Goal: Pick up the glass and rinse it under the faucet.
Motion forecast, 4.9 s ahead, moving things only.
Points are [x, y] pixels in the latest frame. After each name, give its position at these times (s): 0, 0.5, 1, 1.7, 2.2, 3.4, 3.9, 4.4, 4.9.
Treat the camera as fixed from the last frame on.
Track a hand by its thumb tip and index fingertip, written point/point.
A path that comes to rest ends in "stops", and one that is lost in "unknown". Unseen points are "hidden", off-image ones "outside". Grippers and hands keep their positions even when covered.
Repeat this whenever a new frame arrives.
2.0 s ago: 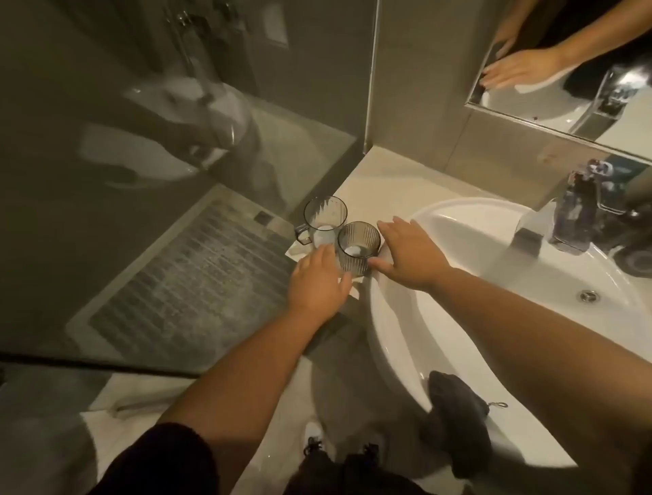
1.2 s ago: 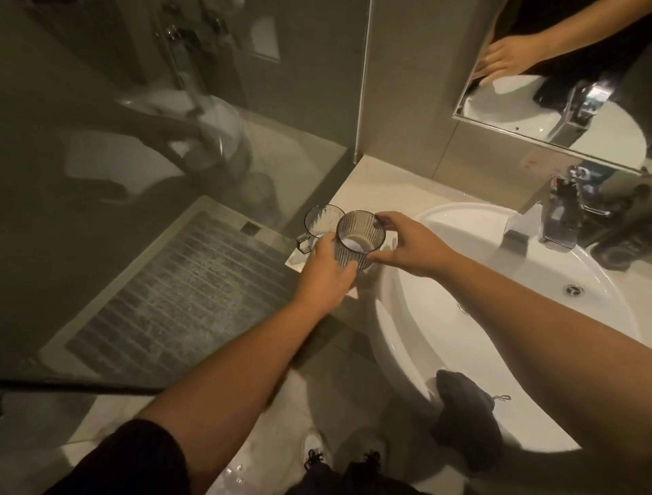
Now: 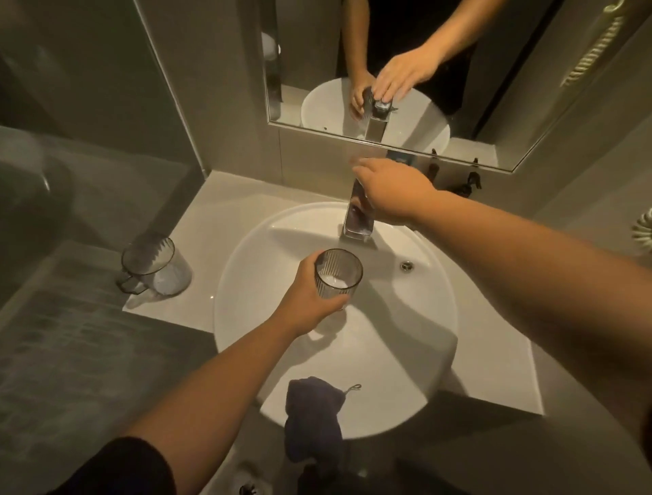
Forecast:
small ribbed smoky glass tumbler: [337, 275] [351, 265] [349, 268] [345, 270] [344, 277] [356, 294] [335, 294] [307, 300] [255, 261]
chrome faucet lever: [365, 179] [367, 167] [368, 167] [378, 168] [378, 168] [378, 168] [378, 168] [372, 171] [374, 179]
left hand: [346, 297]/[324, 253] [361, 286]/[340, 245] [355, 291]/[339, 247] [352, 277]/[339, 247] [338, 256]/[342, 253] [341, 271]/[348, 299] [337, 272]/[350, 289] [308, 279]/[319, 289] [267, 281]/[242, 233]
right hand: [357, 196]/[362, 175] [371, 171]/[354, 155] [373, 170]/[354, 155] [378, 253]/[372, 245] [360, 259]/[351, 265] [359, 288]/[354, 299] [348, 286]/[349, 270] [370, 222]/[365, 182] [263, 276]/[280, 226]

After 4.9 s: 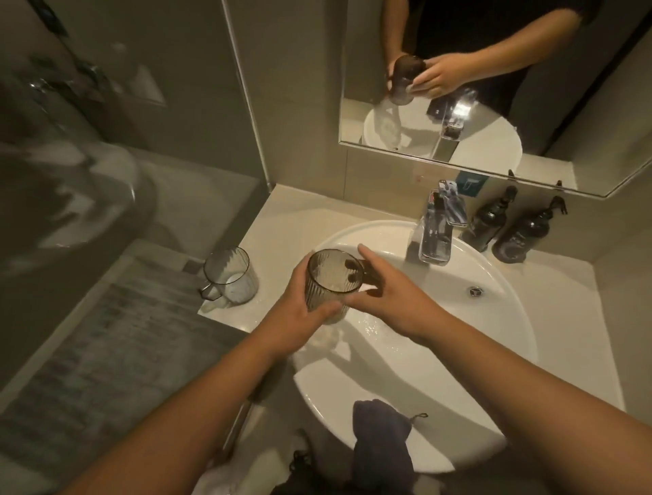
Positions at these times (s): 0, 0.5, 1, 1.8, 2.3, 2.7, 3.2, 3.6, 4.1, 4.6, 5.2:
small ribbed smoky glass tumbler: [332, 282] [279, 229] [284, 239] stops
clear glass mug with handle: [230, 277] [230, 277] [230, 277] [223, 270] [223, 274] [226, 262] [351, 268] [400, 281] [429, 288] [427, 294] [414, 287]
chrome faucet lever: [453, 204] [453, 204] [453, 204] [453, 204] [453, 204] [453, 204] [444, 193] [442, 191] [442, 192] [453, 190] [453, 190]
left hand: [346, 303]/[317, 252] [280, 251]/[262, 204] [279, 256]/[270, 228] [216, 278]/[207, 267] [211, 291]/[216, 296] [213, 276]/[216, 295] [330, 273]/[332, 291] [379, 287]/[377, 304] [403, 294]/[405, 309] [401, 296]/[400, 312] [384, 292]/[389, 303]
right hand: [341, 298]/[355, 247] [284, 248]/[290, 201] [290, 253]/[290, 225] [236, 284]/[243, 250] [230, 288]/[240, 260] [237, 278]/[248, 241] [429, 237]/[435, 211] [451, 223]/[440, 190] [445, 198]/[432, 170] [433, 329]/[428, 283] [410, 315]/[425, 269]

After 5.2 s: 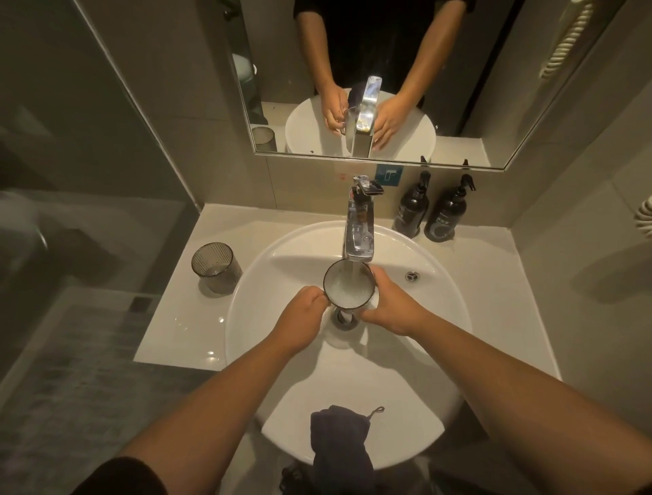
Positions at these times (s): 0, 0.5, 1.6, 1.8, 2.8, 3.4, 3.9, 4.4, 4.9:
clear glass mug with handle: [349, 287] [356, 291] [352, 300] [355, 309] [354, 297] [332, 319] [318, 343] [205, 328] [179, 319]
chrome faucet lever: [368, 187] [368, 187] [368, 187] [368, 187] [364, 189] [368, 200] stops
left hand: [323, 298]/[329, 307] [343, 289]/[327, 270] [334, 273]/[359, 290] [349, 277]/[364, 304] [335, 271]/[357, 286] [348, 338]/[304, 290] [311, 374]/[277, 296] [216, 356]/[173, 312] [175, 343]/[151, 317]
right hand: [351, 315]/[359, 266] [351, 297]/[365, 282] [367, 276]/[358, 270] [366, 279]/[360, 276] [365, 234]/[355, 198] [336, 325]/[332, 318] [337, 367]/[301, 315] [212, 350]/[205, 283] [186, 341]/[182, 287]

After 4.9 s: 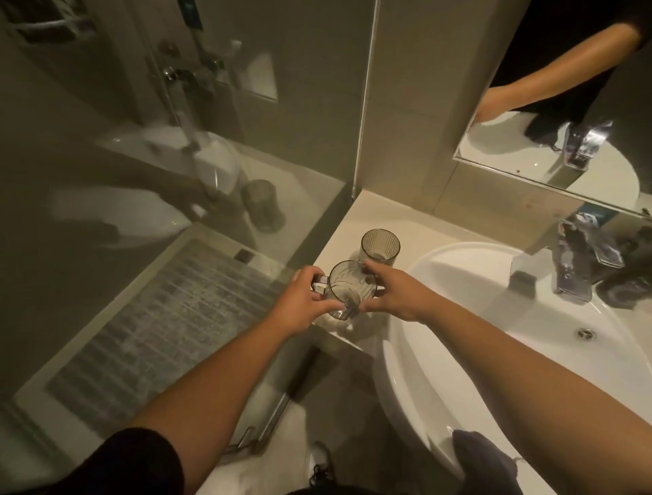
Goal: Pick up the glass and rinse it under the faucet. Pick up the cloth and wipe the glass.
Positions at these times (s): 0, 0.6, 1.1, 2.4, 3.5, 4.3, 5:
clear glass mug with handle: [350, 289] [349, 290] [348, 292] [348, 292] [348, 297] [355, 288] [411, 258]
dark cloth: [485, 463] [485, 463] [485, 463] [479, 467] [347, 273] [346, 305] [402, 264]
left hand: [340, 309]/[325, 278] [335, 308]/[324, 278] [338, 303]/[327, 284] [429, 407]/[407, 400] [322, 291]/[324, 284] [335, 294]/[326, 302] [375, 211]/[406, 233]
right hand: [358, 311]/[359, 261] [355, 308]/[362, 261] [411, 311]/[409, 297] outside/[476, 465] [351, 288]/[347, 273] [353, 327]/[344, 313] [423, 303]/[400, 289]

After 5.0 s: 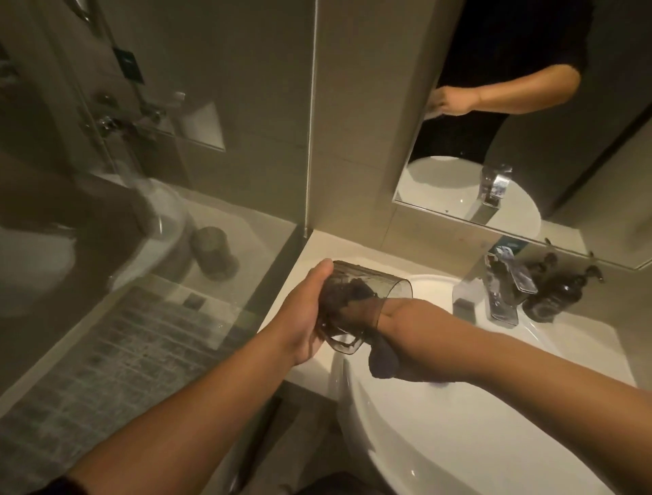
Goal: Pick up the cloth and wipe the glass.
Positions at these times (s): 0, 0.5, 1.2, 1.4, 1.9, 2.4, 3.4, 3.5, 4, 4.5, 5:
clear glass mug with handle: [365, 302] [378, 297] [382, 306] [387, 300] [395, 289] [406, 286] [415, 300] [418, 302] [426, 278] [427, 299] [418, 289]
dark cloth: [357, 311] [387, 312] [384, 330] [397, 334] [381, 288] [412, 315] [413, 338] [424, 342] [446, 326] [446, 344] [475, 303]
left hand: [328, 260]/[358, 279] [344, 267]/[358, 245] [352, 245]/[378, 252] [350, 241]/[375, 246] [361, 210]/[399, 235] [367, 220]/[391, 226] [384, 227]/[416, 242] [381, 227]/[417, 239] [394, 205]/[425, 211] [397, 226]/[424, 232] [389, 253]/[411, 234]
right hand: [380, 350]/[357, 337] [386, 349]/[354, 305] [398, 362]/[342, 333] [384, 356]/[338, 324] [449, 383]/[386, 343] [392, 345]/[367, 294] [378, 346]/[358, 324] [406, 371]/[375, 322] [446, 353]/[382, 301] [419, 365]/[381, 323] [496, 299]/[426, 257]

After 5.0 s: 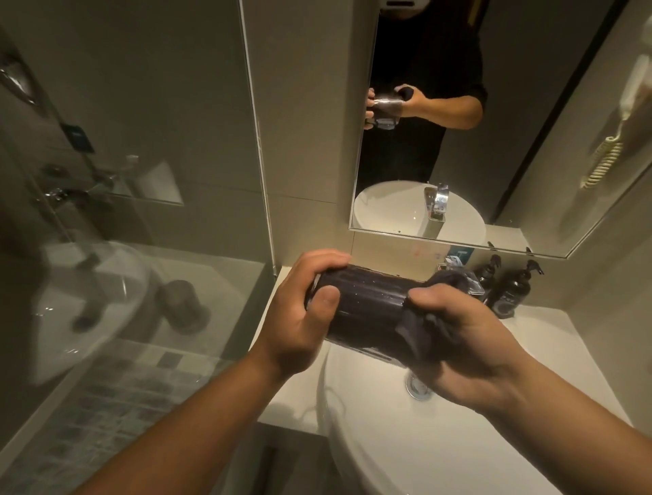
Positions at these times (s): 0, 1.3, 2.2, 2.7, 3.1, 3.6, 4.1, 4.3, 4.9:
clear glass mug with handle: [367, 311] [343, 291] [350, 285] [336, 290] [331, 275] [352, 275] [349, 282] [344, 274] [359, 263]
dark cloth: [402, 316] [383, 289] [389, 278] [362, 298] [354, 308] [396, 271] [376, 271] [375, 269] [399, 275]
left hand: [334, 284]/[352, 263] [321, 259]/[370, 271] [326, 249]/[370, 266] [327, 249]/[362, 264] [319, 243]/[357, 261] [325, 238]/[343, 236] [334, 248]/[352, 241] [329, 238]/[341, 233] [328, 233]/[344, 220]
right hand: [414, 311]/[362, 284] [348, 344]/[373, 241] [353, 329]/[390, 226] [329, 358]/[349, 263] [322, 375]/[337, 276] [369, 282]/[382, 213] [339, 324]/[364, 230] [339, 325]/[360, 227] [351, 305]/[404, 223]

